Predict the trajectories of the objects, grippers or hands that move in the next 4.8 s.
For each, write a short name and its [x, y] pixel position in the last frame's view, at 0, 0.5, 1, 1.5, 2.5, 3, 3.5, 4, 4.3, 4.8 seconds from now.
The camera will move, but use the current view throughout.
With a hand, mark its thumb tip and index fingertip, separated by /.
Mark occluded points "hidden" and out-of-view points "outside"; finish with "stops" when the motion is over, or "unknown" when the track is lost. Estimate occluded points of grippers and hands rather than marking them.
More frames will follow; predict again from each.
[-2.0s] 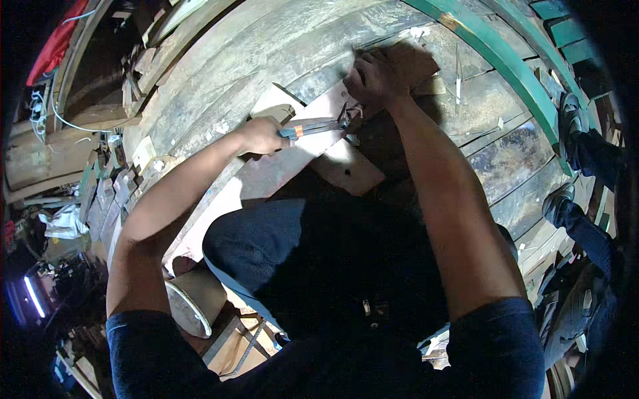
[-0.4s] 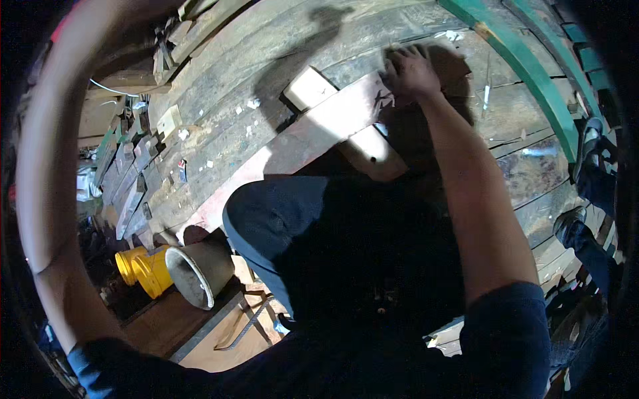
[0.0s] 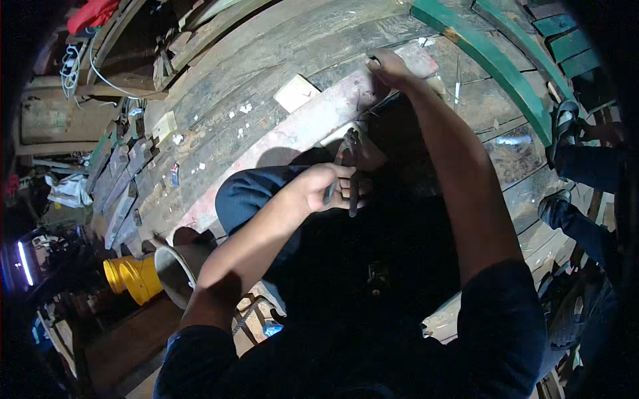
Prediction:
metal pincers with orange band: [348, 168] [353, 139] [356, 142] [355, 136] [364, 132] [373, 130] [381, 129] [359, 138] [351, 162] [349, 149]
long faded pink wooden plank: [288, 135] [285, 134] [285, 134] [285, 134] [285, 134] [285, 134] [285, 134] [288, 139] [296, 148] [304, 144]
left hand: [355, 165]/[363, 173] [370, 155]/[377, 156] [367, 140]/[371, 146] [363, 140]/[369, 146] [373, 127]/[381, 136] [388, 128]/[391, 132] [393, 130]/[394, 139] [369, 147]/[371, 147] [363, 165]/[360, 169] [357, 172]/[352, 178]
right hand: [369, 64]/[371, 57] [408, 149]/[407, 139] [405, 136]/[411, 130] [406, 139]/[406, 131] [376, 188]/[365, 143] [371, 168]/[346, 141] [427, 98]/[398, 59] [407, 89]/[380, 57] [408, 111]/[389, 75] [372, 85]/[381, 81]

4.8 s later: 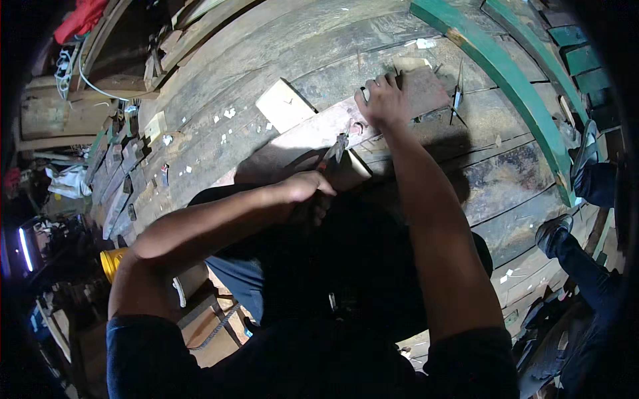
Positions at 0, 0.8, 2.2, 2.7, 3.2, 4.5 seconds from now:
metal pincers with orange band: [324, 166] [318, 159] [320, 169] [258, 232] [204, 267] [176, 244]
long faded pink wooden plank: [285, 152] [284, 148] [269, 152] [277, 168] stops
left hand: [332, 190]/[325, 197] [318, 183]/[312, 181] [318, 181]/[328, 184] [277, 252]/[293, 241] [214, 280]/[216, 256] [187, 256]/[188, 241]
right hand: [359, 91]/[371, 86] [365, 97]/[373, 90] [367, 98]/[372, 91] [368, 125]/[366, 111] [348, 126]/[361, 126] [497, 135]/[494, 116]

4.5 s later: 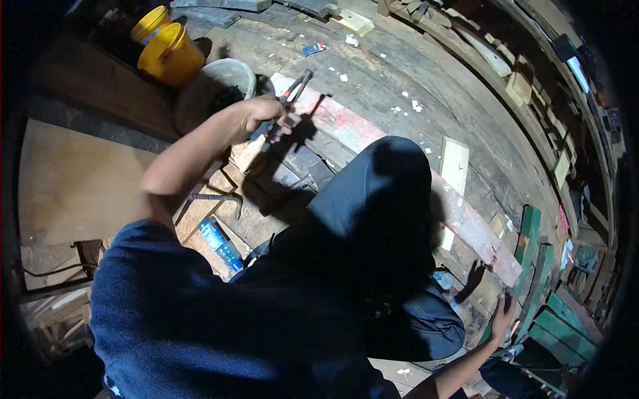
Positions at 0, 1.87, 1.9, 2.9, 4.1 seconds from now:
metal pincers with orange band: [286, 102] [325, 92] [324, 91] [279, 101] [288, 97]
left hand: [282, 123]/[294, 115] [311, 93]/[326, 85] [310, 93]/[325, 84] [275, 99]/[273, 101] [300, 108]/[293, 106]
right hand: [501, 296]/[506, 289] [425, 365]/[426, 360] [425, 365]/[425, 359] [425, 369]/[423, 365] [414, 368]/[413, 363]

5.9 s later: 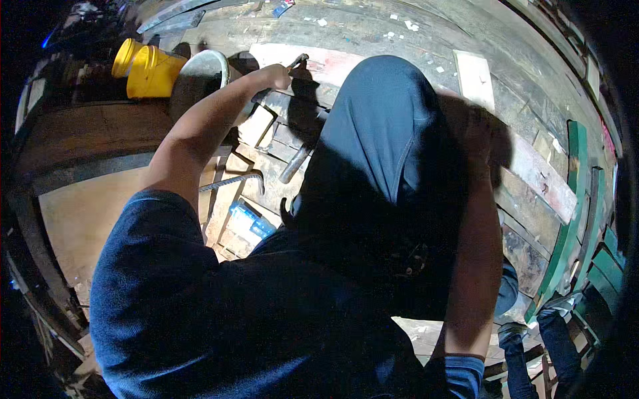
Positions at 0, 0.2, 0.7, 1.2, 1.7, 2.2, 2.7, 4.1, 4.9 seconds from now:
metal pincers with orange band: [283, 76] [287, 75] [298, 81] [302, 80] [287, 35] [278, 42] [280, 59] [325, 87] [312, 86]
left hand: [290, 81]/[288, 78] [288, 80]/[286, 83] [310, 82]/[309, 87] [299, 87]/[301, 89] [287, 51]/[293, 36] [285, 54]/[286, 41] [278, 68]/[284, 65] [332, 84]/[339, 95] [315, 86]/[324, 85]
right hand: [487, 122]/[493, 118] [465, 122]/[479, 109] [472, 128]/[486, 111] [472, 131]/[485, 116] [472, 128]/[482, 114] [477, 126]/[482, 114] [473, 132]/[485, 118] [480, 131]/[488, 115] [475, 128]/[485, 114]

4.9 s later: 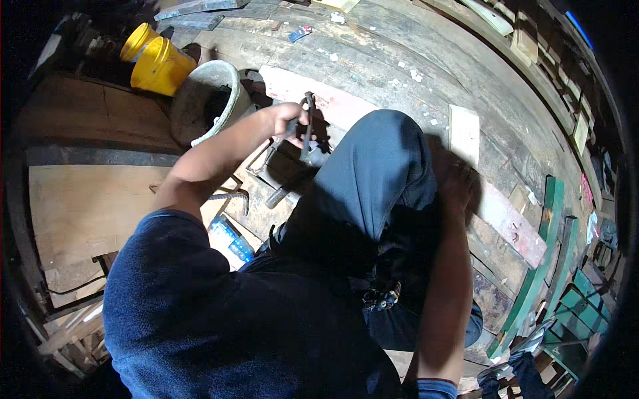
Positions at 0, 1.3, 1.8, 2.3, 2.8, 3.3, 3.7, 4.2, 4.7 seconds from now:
metal pincers with orange band: [306, 122] [302, 66] [305, 67] [312, 77] [276, 72] [307, 71] [347, 73] [346, 100] [342, 98]
long faded pink wooden plank: [434, 152] [434, 152] [434, 152] [434, 152] [424, 150] [434, 155] [427, 155] [417, 144] [417, 144]
left hand: [309, 123]/[316, 122] [290, 85]/[295, 74] [295, 72]/[293, 67] [289, 80]/[290, 75] [269, 83]/[284, 76] [304, 56]/[305, 58] [355, 74]/[347, 78] [378, 112]/[373, 106] [365, 133]/[371, 123]
right hand: [447, 174]/[457, 162] [440, 176]/[459, 163] [445, 176]/[457, 164] [446, 173]/[463, 161] [423, 164]/[446, 150] [433, 165]/[452, 153] [448, 173]/[449, 154] [435, 171]/[445, 148] [438, 175]/[445, 148]

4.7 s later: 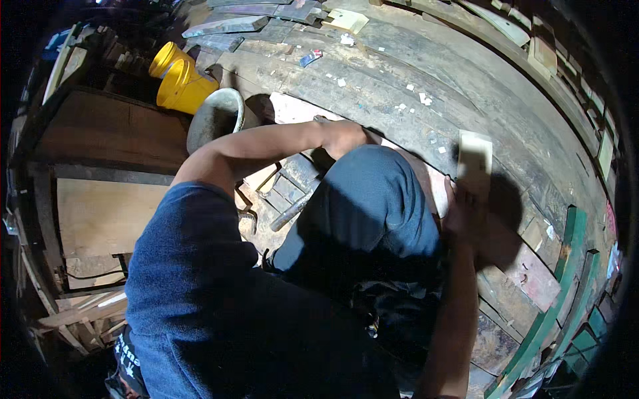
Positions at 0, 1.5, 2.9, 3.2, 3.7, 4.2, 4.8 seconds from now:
metal pincers with orange band: [334, 128] [325, 154] [327, 132] [313, 147] [311, 129] [316, 148] [316, 130]
long faded pink wooden plank: [417, 172] [445, 190] stops
left hand: [358, 163]/[366, 152] [324, 174]/[339, 156] [338, 135]/[341, 121] [314, 144]/[321, 130] [321, 132]/[322, 120] [332, 161]/[331, 135] [319, 131]/[326, 118]
right hand: [441, 205]/[448, 175] [449, 211]/[455, 197] [449, 387]/[453, 369] [444, 378]/[447, 358] [392, 363]/[390, 345] [383, 363]/[384, 345] [423, 390]/[431, 372]

